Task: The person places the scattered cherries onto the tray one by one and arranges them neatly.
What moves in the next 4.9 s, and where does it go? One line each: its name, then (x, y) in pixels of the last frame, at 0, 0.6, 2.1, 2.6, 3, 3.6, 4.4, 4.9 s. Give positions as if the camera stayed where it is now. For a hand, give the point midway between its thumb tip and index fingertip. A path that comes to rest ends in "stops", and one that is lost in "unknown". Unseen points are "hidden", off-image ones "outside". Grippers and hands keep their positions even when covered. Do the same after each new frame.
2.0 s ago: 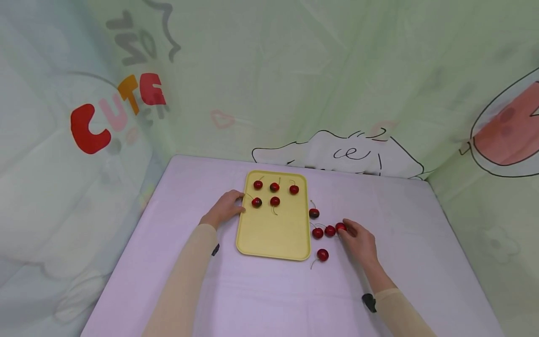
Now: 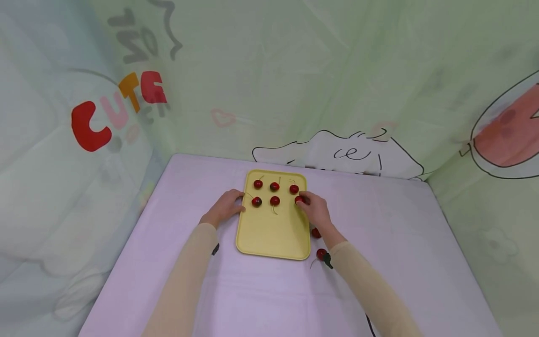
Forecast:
right hand: (311, 197) (305, 199) (337, 212) (346, 227) (346, 231) (343, 228) (341, 227) (341, 221)

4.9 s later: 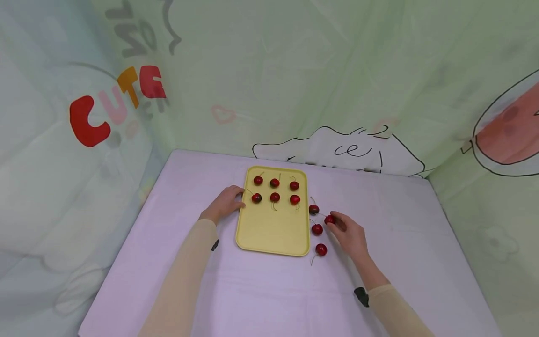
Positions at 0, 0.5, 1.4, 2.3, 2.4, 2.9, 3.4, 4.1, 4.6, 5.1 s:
red cherry: (329, 220) (308, 212) (269, 212) (256, 218) (256, 218) stops
right hand: (341, 218) (320, 210) (280, 210) (266, 218) (265, 217) (263, 214) (284, 210) (330, 218) (329, 225) (331, 224)

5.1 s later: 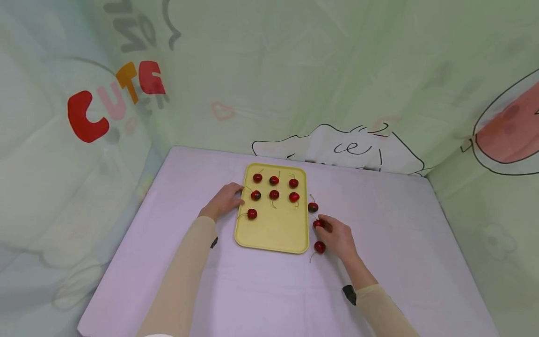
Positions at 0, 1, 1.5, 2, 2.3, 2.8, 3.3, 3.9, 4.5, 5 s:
red cherry: (318, 224) (280, 212) (273, 215) stops
right hand: (330, 222) (291, 211) (283, 212) (283, 212) (285, 211) (305, 207) (332, 204) (333, 205) (324, 203) (324, 203)

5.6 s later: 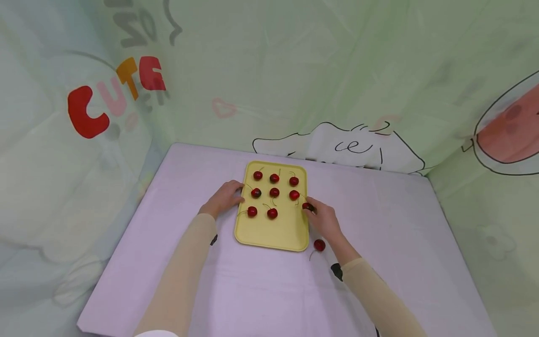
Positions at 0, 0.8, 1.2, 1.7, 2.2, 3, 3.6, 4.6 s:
dark red cherry: (307, 207) (294, 217) stops
red cherry: (319, 245) (319, 245) (319, 245) (319, 245) (319, 245) (319, 245) (319, 245) (293, 234)
right hand: (317, 204) (304, 215) (303, 215) (310, 215) (328, 225) (332, 242) (330, 242) (303, 233)

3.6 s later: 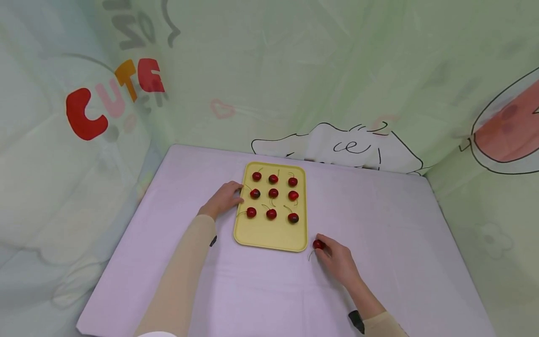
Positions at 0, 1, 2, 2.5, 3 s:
red cherry: (318, 245) (292, 234) (251, 227) stops
right hand: (329, 242) (302, 233) (261, 225) stops

